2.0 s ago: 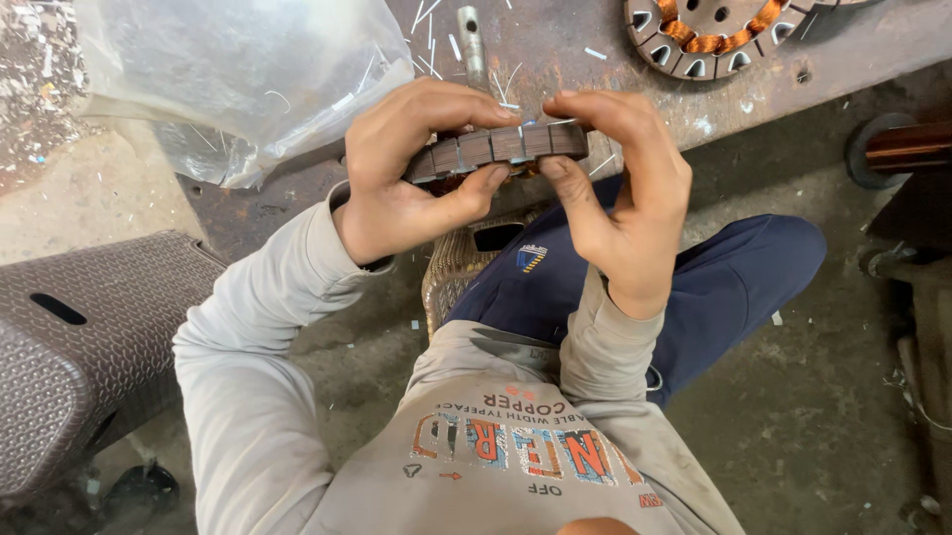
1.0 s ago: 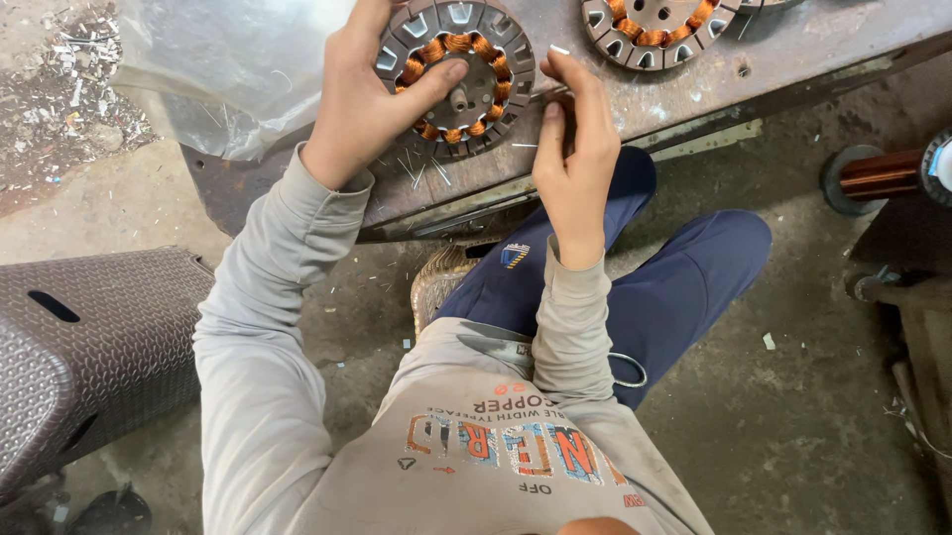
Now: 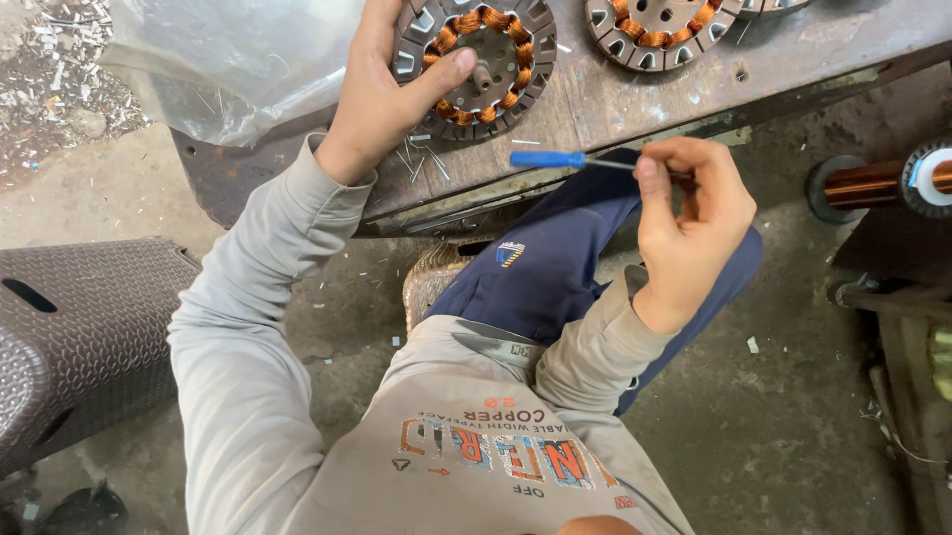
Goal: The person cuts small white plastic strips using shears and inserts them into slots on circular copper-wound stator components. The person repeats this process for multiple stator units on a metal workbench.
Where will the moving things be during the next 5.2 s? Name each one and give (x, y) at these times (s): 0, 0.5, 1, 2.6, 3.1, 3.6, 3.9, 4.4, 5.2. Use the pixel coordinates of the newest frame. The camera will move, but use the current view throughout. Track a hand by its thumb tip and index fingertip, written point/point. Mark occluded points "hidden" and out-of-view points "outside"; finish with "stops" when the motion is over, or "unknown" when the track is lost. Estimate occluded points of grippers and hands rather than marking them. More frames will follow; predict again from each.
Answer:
copper-wound circular stator: (474, 65) (472, 69) (452, 109) stops
blue-handled screwdriver: (580, 160) (440, 151) (458, 169) (439, 153) stops
large metal shears: hidden hidden hidden (543, 345) (401, 273) (402, 275) (404, 273) (414, 270) (414, 272)
small white plastic strip: hidden hidden hidden hidden hidden hidden (240, 204) (342, 228) (340, 233)
left hand: (465, 63)/outside (418, 14)/(428, 1) (196, 144)/(215, 122) unknown
right hand: (637, 159)/(652, 153) (457, 173)/(465, 170) (452, 184)/(471, 164) (540, 380)/(568, 371) (393, 327)/(400, 301) (393, 326)/(392, 299) (407, 324)/(402, 296) (392, 320)/(413, 298) (404, 304)/(426, 299)

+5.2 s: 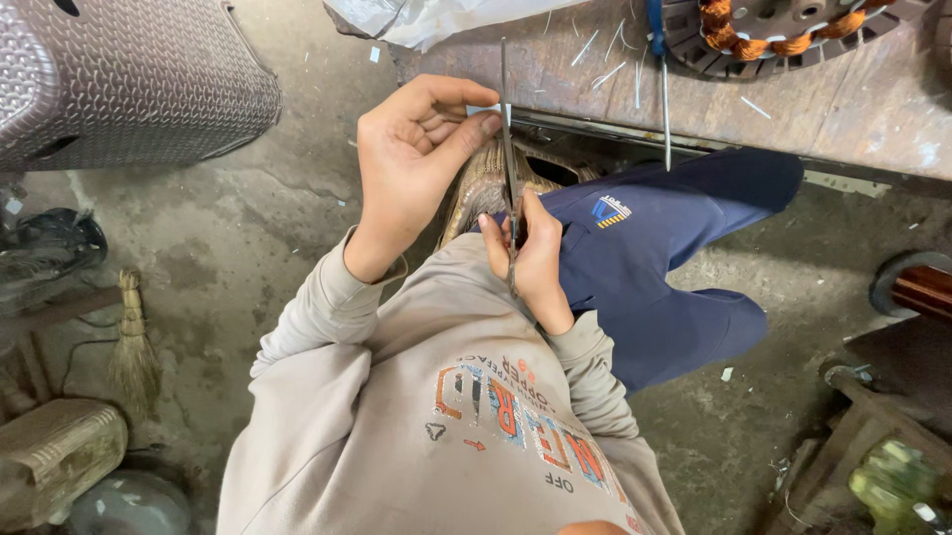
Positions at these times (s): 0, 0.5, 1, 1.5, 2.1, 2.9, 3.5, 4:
small white plastic strip: (491, 111) (497, 141) (491, 152) (499, 122) (485, 130) (501, 70) (513, 78) (504, 77)
left hand: (486, 121)/(483, 93) (487, 150)/(487, 127) (495, 163)/(488, 136) (503, 128)/(497, 116) (496, 138)/(491, 122) (504, 75)/(498, 48) (495, 73)/(492, 53) (494, 72)/(482, 68)
right hand: (483, 214)/(511, 222) (460, 226)/(504, 201) (473, 209)/(512, 223) (470, 215)/(504, 221) (472, 230)/(497, 229) (474, 239)/(497, 239) (476, 236)/(498, 231) (481, 225)/(496, 226)

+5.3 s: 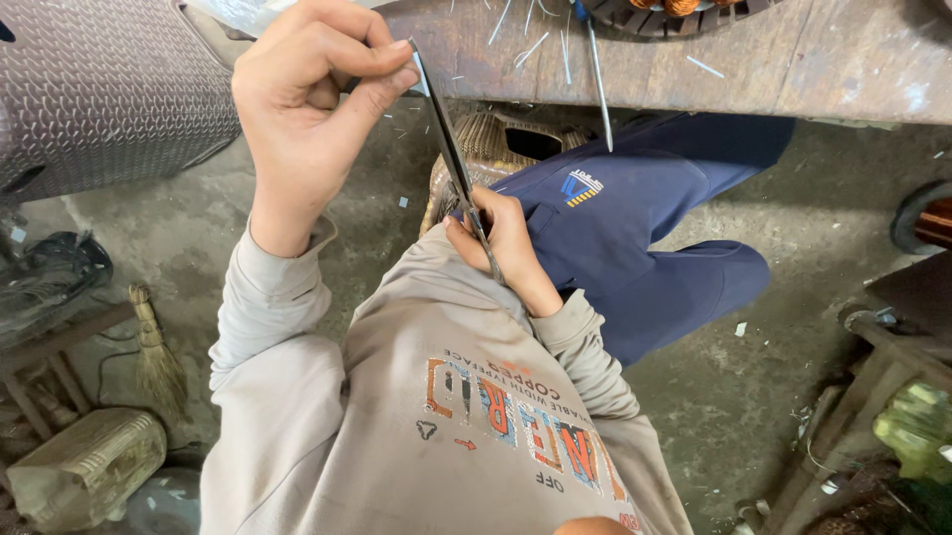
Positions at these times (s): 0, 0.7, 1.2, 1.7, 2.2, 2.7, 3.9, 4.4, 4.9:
large metal shears: (463, 190) (467, 183) (466, 184) (465, 186) (469, 191) (471, 187) (467, 175) (543, 295) (550, 309)
small white plastic strip: (416, 74) (403, 82) (405, 61) (419, 54) (419, 39) (427, 59) (417, 60) (404, 66) (580, 155)
left hand: (411, 63)/(388, 64) (413, 92)/(399, 60) (418, 69)/(404, 46) (426, 70)/(400, 36) (424, 42)/(405, 26) (426, 58)/(407, 35) (417, 59)/(401, 34) (401, 92)/(389, 51) (551, 171)/(558, 140)
right hand: (448, 222)/(461, 219) (435, 225)/(450, 203) (434, 228)/(459, 216) (429, 230)/(456, 220) (438, 236)/(458, 229) (453, 235)/(457, 216) (437, 225)/(455, 210) (544, 324)/(589, 328) (620, 257)/(636, 245)

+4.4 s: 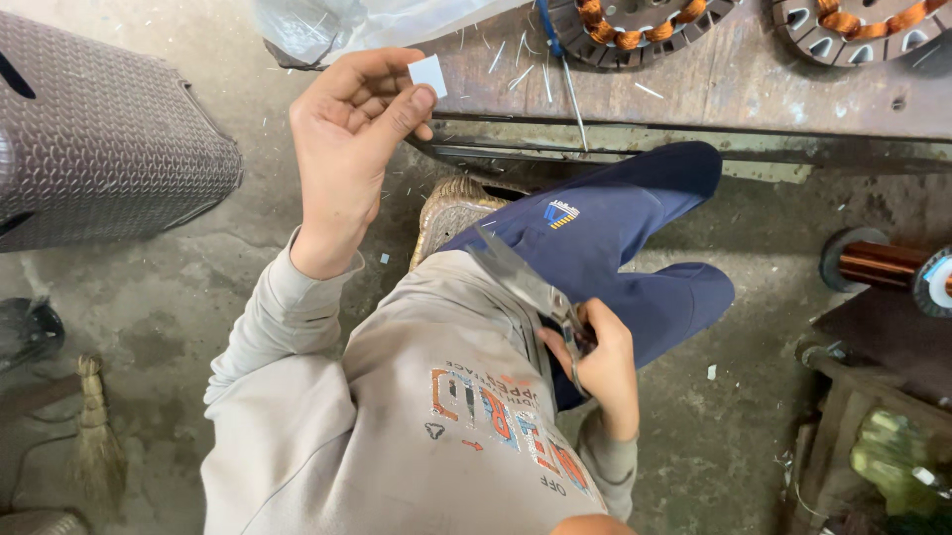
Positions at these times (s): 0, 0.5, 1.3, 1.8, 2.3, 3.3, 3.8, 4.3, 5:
copper-wound circular stator: (632, 24) (632, 24) (632, 24) (632, 24) outside outside outside outside outside
small white plastic strip: (427, 76) (566, 138) (604, 150) (594, 139) outside outside outside outside (818, 2)
left hand: (424, 95)/(415, 65) (544, 151)/(548, 129) (590, 163)/(589, 152) (582, 126)/(562, 110) outside outside (755, 30)/outside (747, 6)/outside (761, 5)/outside
right hand: (540, 330)/(583, 330) (605, 224)/(617, 210) (616, 159)/(625, 140) (604, 159)/(622, 122) outside outside outside outside (819, 10)/(867, 9)

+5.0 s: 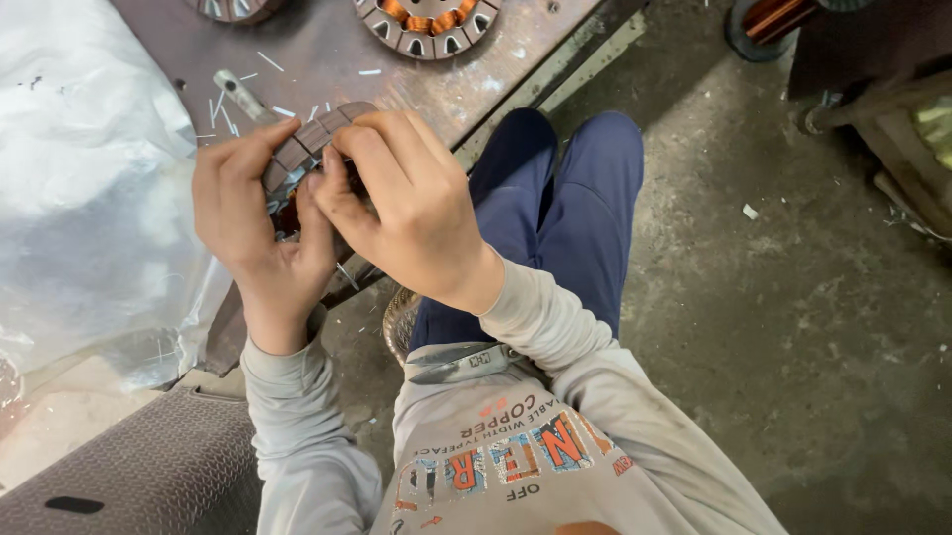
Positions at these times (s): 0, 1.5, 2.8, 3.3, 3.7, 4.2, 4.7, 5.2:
copper-wound circular stator: (315, 156) (294, 171) (226, 228) stops
large metal shears: (488, 358) (488, 358) (492, 372) (499, 364) (509, 355) (414, 336) (414, 341) (384, 371)
small white plastic strip: hidden hidden hidden hidden hidden (162, 413) (169, 390) (181, 375)
left hand: (312, 172)/(286, 137) (246, 144)/(220, 116) (126, 347)/(114, 336) (143, 354)/(131, 355) (148, 360)/(140, 365) (160, 423)/(142, 424) (176, 392)/(150, 394) (190, 352)/(182, 360)
right hand: (327, 161)/(341, 143) outside (554, 382)/(530, 361) (556, 399)/(536, 367) (534, 386)/(552, 362) (432, 383)/(435, 373) (426, 389)/(435, 379) (413, 410)/(433, 394)

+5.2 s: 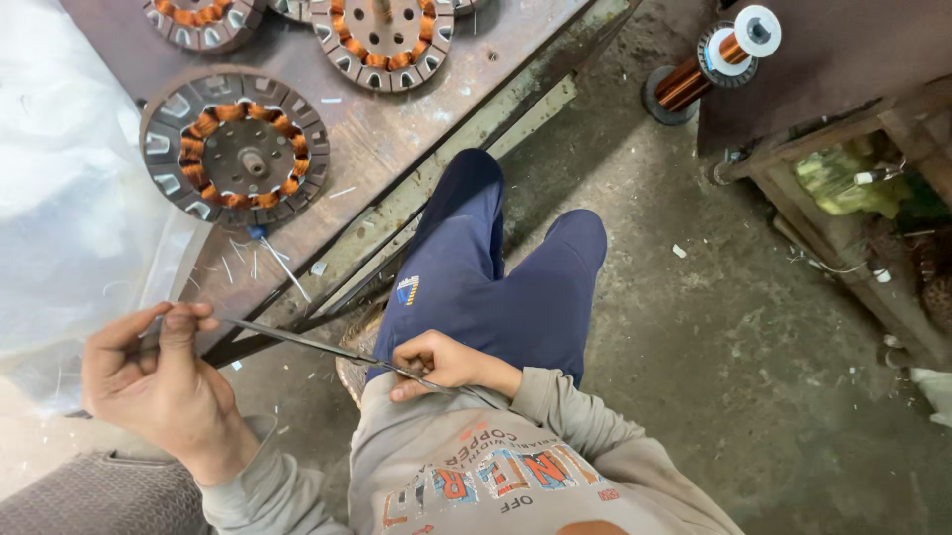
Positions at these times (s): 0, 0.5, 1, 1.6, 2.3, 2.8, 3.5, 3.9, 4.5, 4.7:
large metal shears: (364, 361) (326, 350) (307, 348) (316, 349) (330, 345) (322, 344) (324, 346) (331, 346) (323, 338) (421, 352)
small white plastic strip: (161, 322) (174, 310) (186, 300) (207, 304) (216, 308) (193, 309) (196, 303) (209, 309) (181, 309) (217, 307)
left hand: (174, 300)/(163, 310) (151, 297)/(127, 295) (182, 302)/(160, 290) (207, 304)/(183, 300) (216, 307)/(192, 303) (197, 310)/(175, 302) (204, 307)/(177, 292) (212, 316)/(184, 305) (192, 314)/(161, 304) (227, 314)/(203, 305)
right hand: (395, 398)/(416, 384) (363, 393)/(349, 376) (348, 391)/(348, 370) (335, 399)/(351, 373) (346, 384)/(365, 373) (343, 389)/(351, 370) (353, 386)/(362, 371) (347, 386)/(374, 368) (364, 380)/(392, 361) (469, 372)/(489, 342)

